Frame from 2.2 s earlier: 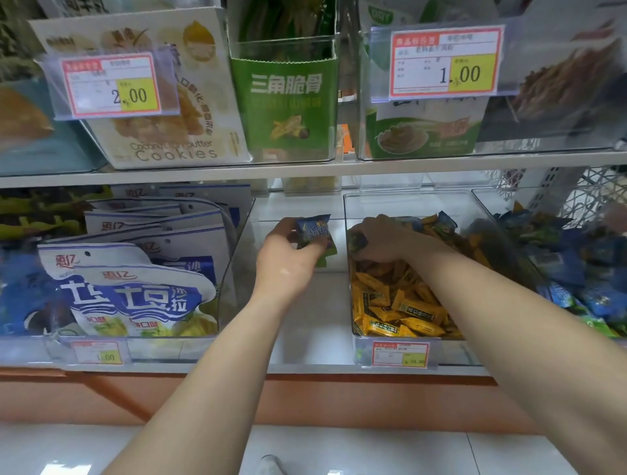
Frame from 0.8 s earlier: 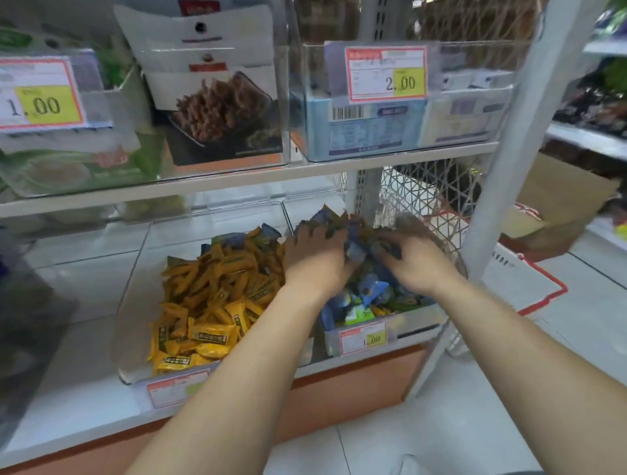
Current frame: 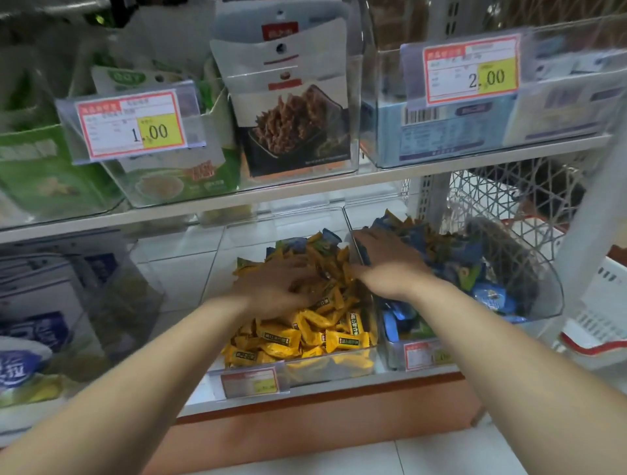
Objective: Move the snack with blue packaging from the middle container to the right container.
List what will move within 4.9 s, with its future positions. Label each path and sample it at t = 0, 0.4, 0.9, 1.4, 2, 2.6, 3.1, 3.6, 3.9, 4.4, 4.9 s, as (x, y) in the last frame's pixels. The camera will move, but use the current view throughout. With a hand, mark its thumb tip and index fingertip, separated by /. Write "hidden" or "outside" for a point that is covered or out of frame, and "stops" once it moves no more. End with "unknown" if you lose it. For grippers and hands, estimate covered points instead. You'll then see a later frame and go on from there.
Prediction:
blue and green snack packet: (292, 245) (292, 245) (292, 245) (297, 244) (416, 237) hidden hidden hidden hidden hidden hidden
blue and green snack packet: (330, 238) (330, 238) (330, 238) (330, 238) (330, 238) (321, 241) (294, 226) (306, 246) (283, 248) (339, 249) (400, 246)
left hand: (322, 297)/(325, 267) (331, 276)/(326, 257) (326, 276)/(306, 281) (318, 264)/(320, 268) (308, 243)/(305, 242) (323, 246)/(314, 239) (295, 238)/(287, 227) (303, 254)/(297, 245) (280, 253)/(272, 244) (322, 249)/(336, 243) (313, 256)/(317, 252)
right hand: (346, 262)/(350, 228) (349, 269)/(350, 228) (349, 269)/(352, 230) (349, 270)/(351, 232) (412, 235)/(411, 227) (347, 263)/(356, 239) (348, 261)/(356, 230) (303, 273)/(313, 218) (317, 275)/(319, 239) (320, 261)/(323, 237) (391, 246)/(397, 225)

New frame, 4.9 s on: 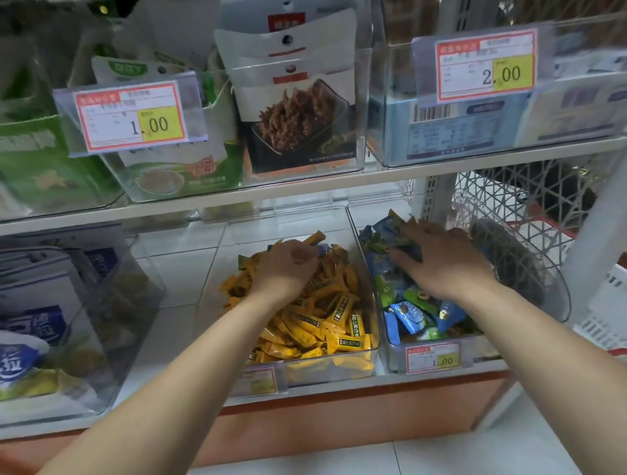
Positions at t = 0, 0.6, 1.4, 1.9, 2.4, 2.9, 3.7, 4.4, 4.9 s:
blue and green snack packet: hidden hidden hidden hidden (277, 250) (283, 246) (285, 251) (331, 281) (405, 250)
pile of yellow snack packets: (304, 306) (311, 309) (298, 306) (299, 307) (300, 315) (289, 306) (292, 306) (303, 325) (292, 297)
left hand: (316, 255)/(320, 252) (324, 252)/(320, 250) (296, 258)/(300, 255) (306, 262)/(287, 252) (298, 281)/(299, 283) (285, 244)/(266, 234) (292, 257)/(290, 248) (336, 273)/(331, 255) (349, 319)/(344, 280)
right hand: (395, 247)/(401, 226) (355, 263)/(363, 252) (382, 237)/(378, 235) (344, 255)/(343, 231) (305, 252)/(302, 231) (285, 295)/(273, 270) (275, 308)/(287, 278) (323, 243)/(322, 234) (405, 244)/(405, 239)

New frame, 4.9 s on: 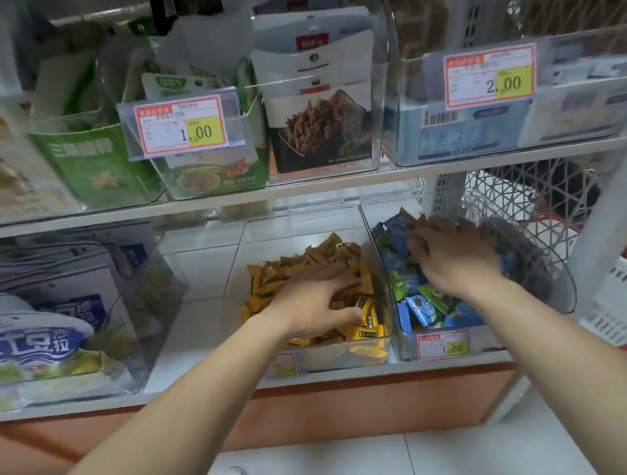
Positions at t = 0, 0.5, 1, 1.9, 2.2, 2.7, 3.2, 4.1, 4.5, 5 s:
blue and green snack packet: hidden hidden hidden (354, 291) (357, 287) (399, 226) hidden hidden hidden hidden
blue and green snack packet: hidden hidden hidden hidden hidden hidden hidden (357, 301) (353, 296) (339, 254)
left hand: (363, 309)/(358, 274) (320, 273)/(314, 267) (358, 297)/(355, 274) (346, 287)/(347, 284) (349, 282)/(350, 281) (348, 293)/(352, 282) (363, 294)/(356, 297) (376, 311)/(369, 299) (365, 312)/(360, 292) (352, 270)/(349, 253)
right hand: (415, 239)/(415, 235) (368, 277)/(362, 236) (370, 281)/(363, 235) (366, 279)/(363, 236) (366, 280)/(363, 238) (399, 232)/(396, 214) (370, 273)/(383, 248) (374, 275)/(380, 263) (371, 274)/(379, 259) (357, 254)/(352, 235)

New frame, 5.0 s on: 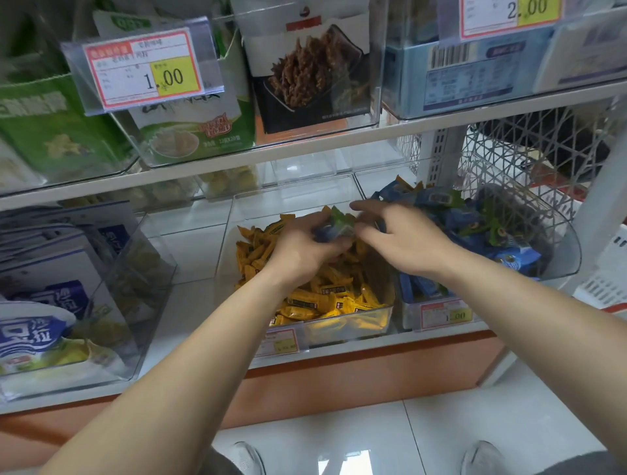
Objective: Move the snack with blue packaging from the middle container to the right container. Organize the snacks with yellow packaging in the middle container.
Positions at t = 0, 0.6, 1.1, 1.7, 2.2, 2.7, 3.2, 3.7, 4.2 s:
blue and green snack packet: (335, 225) (408, 212) hidden hidden hidden hidden hidden hidden hidden
pile of yellow snack packets: (309, 279) (305, 264) (297, 268) (285, 268) (295, 270) (298, 265) (288, 271) (299, 266) (295, 255)
left hand: (350, 241)/(346, 223) (351, 309)/(351, 279) (297, 267)/(307, 236) (236, 275)/(218, 238) (233, 279)/(228, 253) (237, 277)/(232, 253) (238, 278)/(237, 256) stops
right hand: (355, 223)/(348, 205) (401, 208)/(411, 204) (297, 287)/(288, 278) (256, 288)/(253, 267) (297, 275)/(297, 264) (260, 327)/(260, 317) (261, 277)/(259, 270) (287, 282)/(284, 278) (251, 320)/(249, 331)

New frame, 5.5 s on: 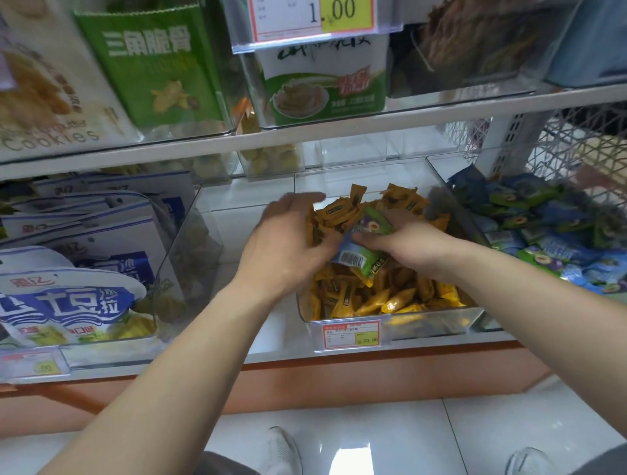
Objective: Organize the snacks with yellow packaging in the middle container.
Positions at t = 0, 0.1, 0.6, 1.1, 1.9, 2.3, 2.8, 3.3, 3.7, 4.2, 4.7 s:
blue and green snack packet: (361, 245) (362, 235) (371, 209) (481, 185) hidden hidden hidden hidden hidden hidden hidden
blue and green snack packet: hidden hidden hidden hidden (413, 303) (413, 303) (427, 302) (413, 299) (406, 290) (382, 243) (402, 224)
pile of yellow snack packets: (377, 269) (377, 269) (377, 269) (394, 247) (400, 252) (416, 245) (454, 247) (491, 250) stops
left hand: (339, 234)/(321, 193) (367, 248)/(355, 213) (373, 219)/(360, 191) (428, 244)/(422, 216) (384, 272)/(381, 261) (405, 282)/(417, 291) (446, 337)/(437, 288) (438, 339)/(418, 295) (432, 324)/(427, 287) (404, 237)/(391, 229) (388, 225)/(403, 214)
right hand: (350, 233)/(351, 230) (353, 225)/(351, 225) (389, 201)/(379, 199) (476, 198)/(468, 170) (458, 236)/(456, 202) (458, 235)/(457, 200) (459, 235)/(457, 197) (459, 236)/(457, 198) (460, 221)/(449, 190) (397, 250)/(389, 220) (413, 217)/(405, 206)

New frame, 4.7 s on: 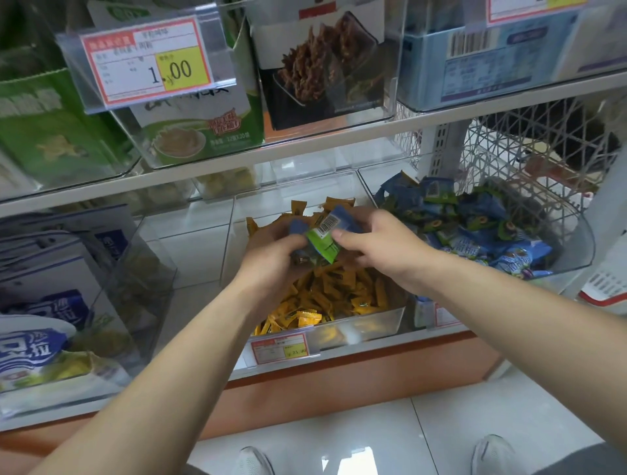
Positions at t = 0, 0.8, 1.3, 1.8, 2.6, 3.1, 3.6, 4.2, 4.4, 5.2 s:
blue and green snack packet: (322, 238) (419, 195) hidden hidden hidden hidden hidden hidden hidden hidden
blue and green snack packet: hidden hidden hidden hidden (358, 227) (352, 222) (349, 212) (427, 194) hidden hidden
pile of yellow snack packets: (318, 279) (316, 261) (317, 258) (323, 266) (319, 272) (319, 278) (322, 276) (312, 274) (316, 274) (317, 278)
left hand: (309, 240)/(319, 229) (351, 275)/(346, 248) (370, 283)/(370, 247) (329, 293)/(324, 279) (341, 283)/(341, 276) (360, 235)/(354, 219) (346, 209)/(349, 193) (316, 225)/(315, 217) (333, 220)/(329, 203) (336, 250)/(337, 252)
right hand: (330, 231)/(326, 220) (406, 204)/(407, 191) (379, 246)/(371, 194) (379, 251)/(372, 201) (376, 251)/(371, 201) (375, 251)/(369, 206) (365, 248)/(364, 194) (425, 204)/(446, 184) (384, 213)/(390, 185) (366, 239)/(370, 194)

